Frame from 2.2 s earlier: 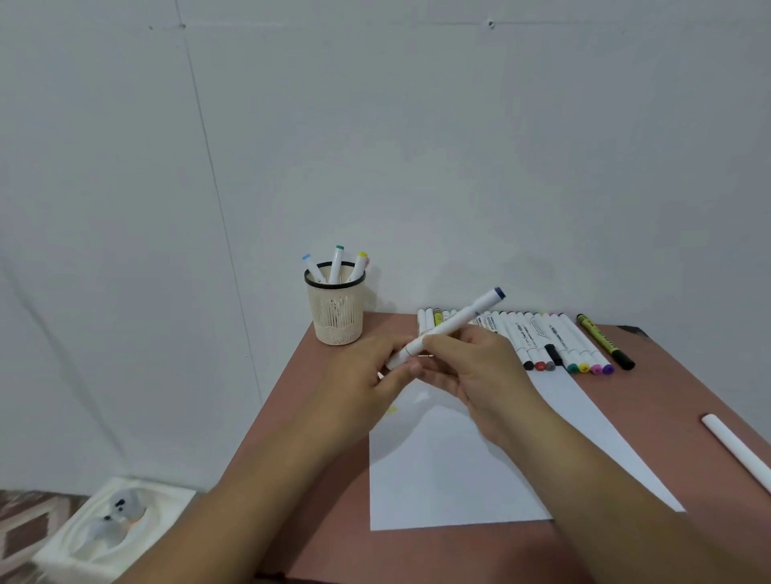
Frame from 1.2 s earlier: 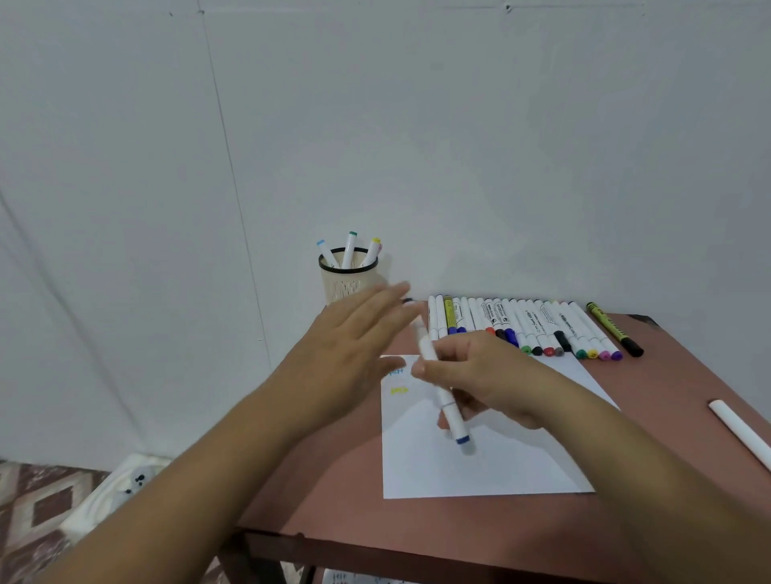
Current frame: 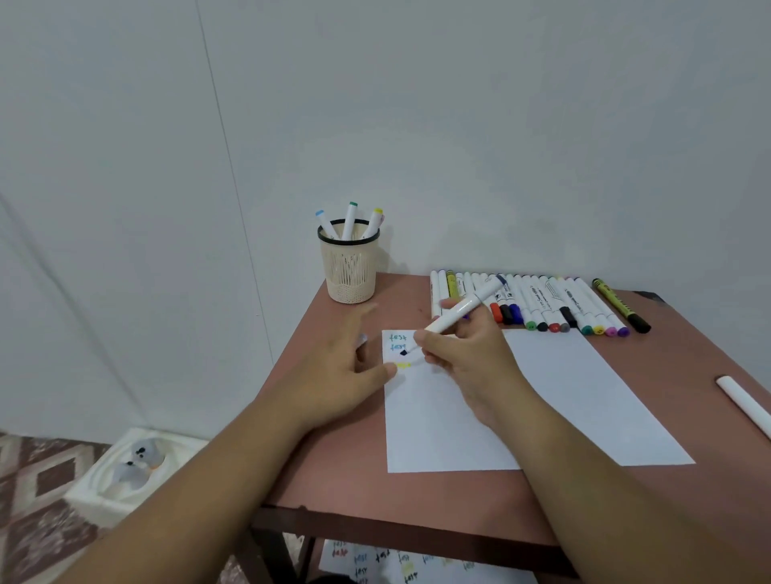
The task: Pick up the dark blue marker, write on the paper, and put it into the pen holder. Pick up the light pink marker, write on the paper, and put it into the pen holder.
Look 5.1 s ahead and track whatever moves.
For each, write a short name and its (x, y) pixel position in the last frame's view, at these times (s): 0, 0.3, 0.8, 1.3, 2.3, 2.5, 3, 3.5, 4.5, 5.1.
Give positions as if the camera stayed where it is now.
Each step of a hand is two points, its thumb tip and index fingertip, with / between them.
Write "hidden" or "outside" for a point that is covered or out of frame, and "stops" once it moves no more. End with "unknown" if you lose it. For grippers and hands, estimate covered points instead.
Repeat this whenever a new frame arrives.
white marker with dark blue ends: (454, 315) (441, 330) (436, 332) (438, 330) (458, 332) (443, 335) (440, 331) (426, 350) (357, 223) (366, 229)
white marker with light pink ends: (435, 294) (435, 294) (435, 294) (435, 294) (435, 294) (435, 294) (435, 294) (435, 294) (435, 294) (427, 311)
left hand: (396, 361)/(381, 300) (407, 394)/(399, 330) (408, 394)/(400, 337) (408, 393)/(395, 337) (382, 360)/(385, 298) (378, 362)/(383, 296) (376, 368)/(397, 305) (407, 376)/(394, 290) (388, 300)/(372, 274) (416, 320)/(403, 289)
right hand: (417, 331)/(439, 308) (404, 351)/(411, 350) (399, 352)/(409, 350) (402, 350)/(411, 349) (416, 339)/(420, 331) (409, 346)/(412, 339) (402, 345)/(408, 338) (395, 366)/(398, 351) (355, 227)/(360, 226) (431, 298)/(430, 290)

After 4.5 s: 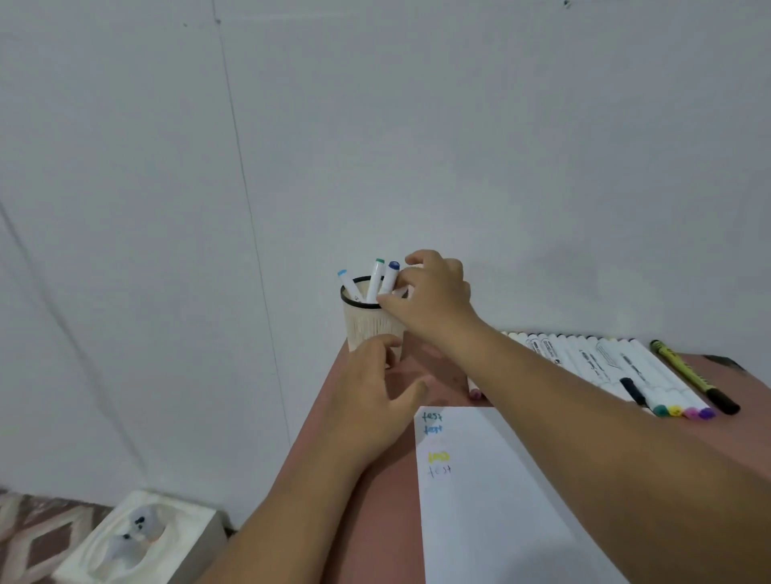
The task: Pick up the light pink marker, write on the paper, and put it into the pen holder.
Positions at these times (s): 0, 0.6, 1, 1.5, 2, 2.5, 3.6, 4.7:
white marker with light pink ends: (473, 387) (470, 391) (471, 340) (549, 391) (533, 467) (518, 476) (529, 460) (510, 489)
left hand: (423, 377)/(404, 344) (457, 402)/(440, 361) (454, 394)/(433, 341) (483, 407)/(503, 386) (462, 546)/(445, 430) (458, 540)/(432, 462) (443, 512)/(428, 414) (424, 500)/(442, 409)
right hand: (384, 290)/(389, 287) (469, 367)/(468, 358) (472, 343)/(470, 348) (481, 415)/(482, 402) (469, 453)/(473, 453) (449, 476)/(464, 481) (471, 465)/(482, 475) (438, 505)/(465, 482)

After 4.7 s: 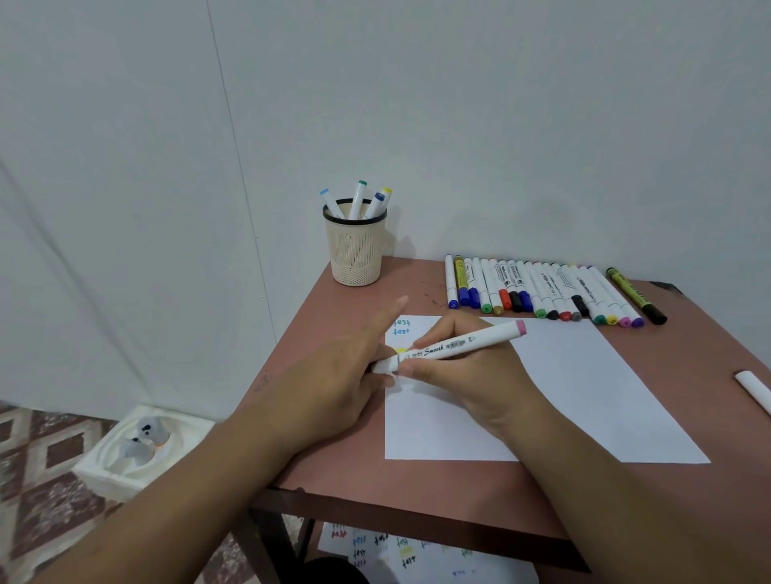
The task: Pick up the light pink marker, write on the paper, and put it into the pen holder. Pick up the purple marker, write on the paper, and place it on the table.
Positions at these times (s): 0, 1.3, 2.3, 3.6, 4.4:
white marker with light pink ends: (451, 347) (362, 196) (360, 208) stops
white marker with purple ends: (451, 282) (451, 282) (446, 288) (458, 346) (459, 345)
left hand: (387, 371)/(403, 295) (391, 284)/(379, 268) (436, 309)/(411, 258) (414, 409)/(402, 340) (413, 410)/(398, 361)
right hand: (396, 368)/(418, 349) (340, 194)/(362, 191) (446, 272)/(443, 268) (417, 362)/(428, 356) (418, 356)/(428, 357)

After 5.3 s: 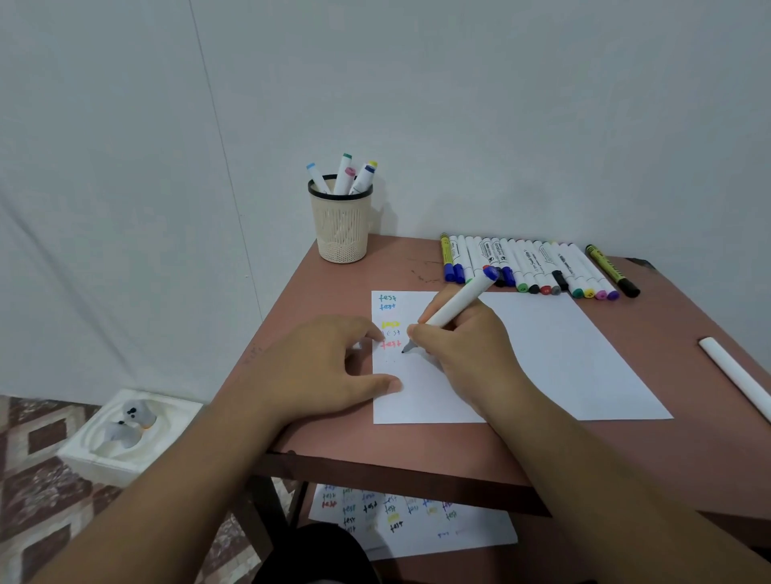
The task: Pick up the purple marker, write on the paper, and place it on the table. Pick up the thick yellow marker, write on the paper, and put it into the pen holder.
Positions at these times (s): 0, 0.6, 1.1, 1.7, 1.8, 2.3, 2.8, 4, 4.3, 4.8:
white marker with purple ends: (453, 309) (438, 318) (436, 314) outside outside outside outside (615, 380) stops
thick yellow marker with blue cap: (447, 256) (447, 256) (447, 256) (447, 256) (447, 256) (447, 256) (447, 256) (437, 236) (480, 228) (437, 296)
left hand: (400, 376)/(386, 329) (403, 396)/(387, 278) (408, 390)/(387, 277) (762, 403)/(707, 288) outside/(747, 307) outside/(716, 355) (734, 416)/(677, 340) (427, 299)/(411, 288) (427, 296)/(411, 280) (415, 319)/(413, 302)
right hand: (412, 328)/(422, 327) (387, 336)/(400, 325) (389, 337)/(395, 320) (748, 329)/(738, 339) outside (742, 403)/(757, 384) (751, 366)/(761, 364) (436, 221)/(453, 235) (485, 222)/(480, 240) (423, 310)/(427, 298)

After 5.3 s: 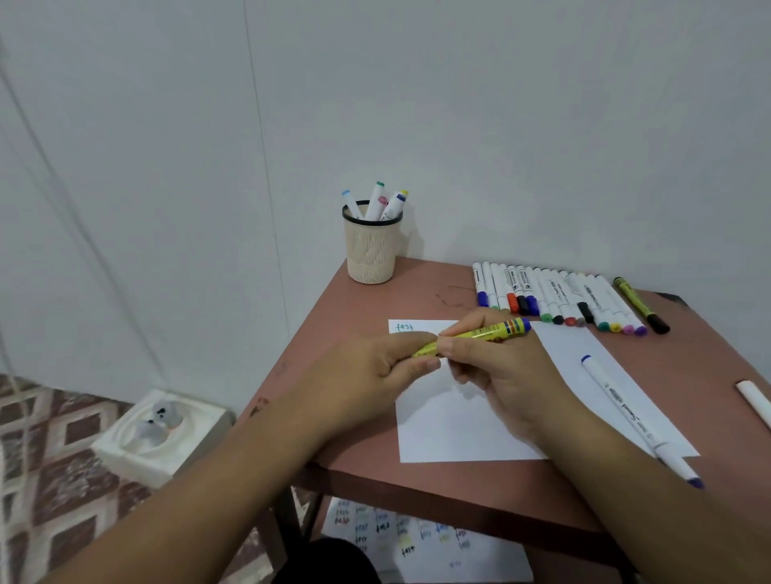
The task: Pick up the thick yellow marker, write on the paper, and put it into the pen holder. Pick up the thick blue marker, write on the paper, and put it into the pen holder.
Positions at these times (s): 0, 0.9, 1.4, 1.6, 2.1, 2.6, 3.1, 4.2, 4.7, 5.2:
thick yellow marker with blue cap: (464, 340) (465, 354) (471, 354) (471, 354) (476, 353) (479, 344) (469, 351) (397, 178) hidden hidden
left hand: (431, 356)/(446, 336) (399, 397)/(402, 357) (399, 398)/(402, 359) (400, 399)/(403, 360) (400, 399)/(403, 361) (392, 384)/(404, 307) (416, 375)/(440, 317) (400, 270)/(393, 265) (434, 290)/(416, 291) (448, 317)/(436, 307)
right hand: (434, 348)/(441, 343) (421, 365)/(441, 370) (427, 360)/(445, 365) (427, 362)/(445, 368) (433, 360)/(453, 367) (433, 351)/(445, 344) (419, 367)/(431, 350) (405, 165)/(411, 155) (413, 194)/(401, 167) (482, 276)/(487, 273)

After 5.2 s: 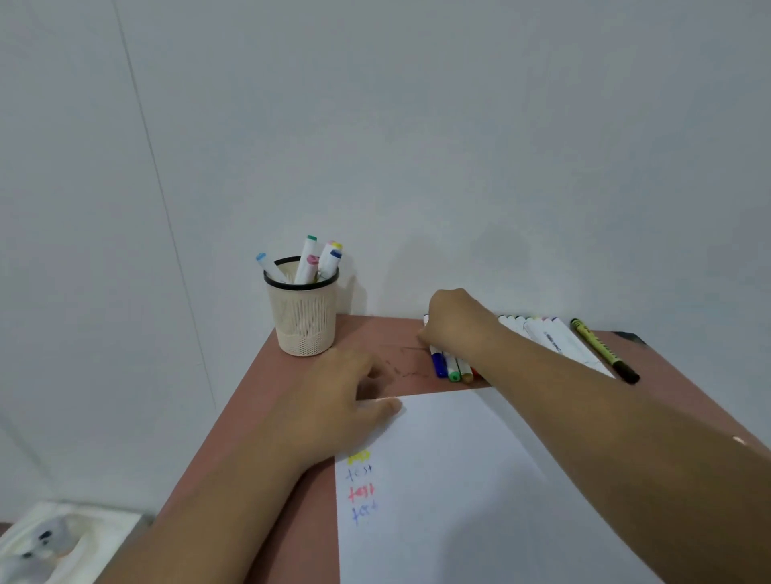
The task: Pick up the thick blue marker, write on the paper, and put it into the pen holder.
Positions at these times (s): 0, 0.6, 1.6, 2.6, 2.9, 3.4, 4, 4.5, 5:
thick white marker with blue cap: (434, 347) (420, 328) (425, 544) (443, 526) (456, 517) (416, 569) (482, 413) (330, 180) (306, 258)
left hand: (400, 399)/(385, 386) (392, 348)/(411, 332) outside/(360, 489) outside/(359, 489) (351, 554)/(337, 428) (338, 530)/(330, 399) (378, 508)/(387, 395) (363, 349)/(343, 319) (369, 376)/(355, 357)
right hand: (435, 334)/(440, 332) (411, 334)/(407, 331) (369, 510)/(386, 508) (390, 495)/(407, 496) (391, 481)/(408, 480) (365, 528)/(382, 502) (445, 383)/(441, 377) (339, 195)/(358, 145) (329, 244)/(308, 241)

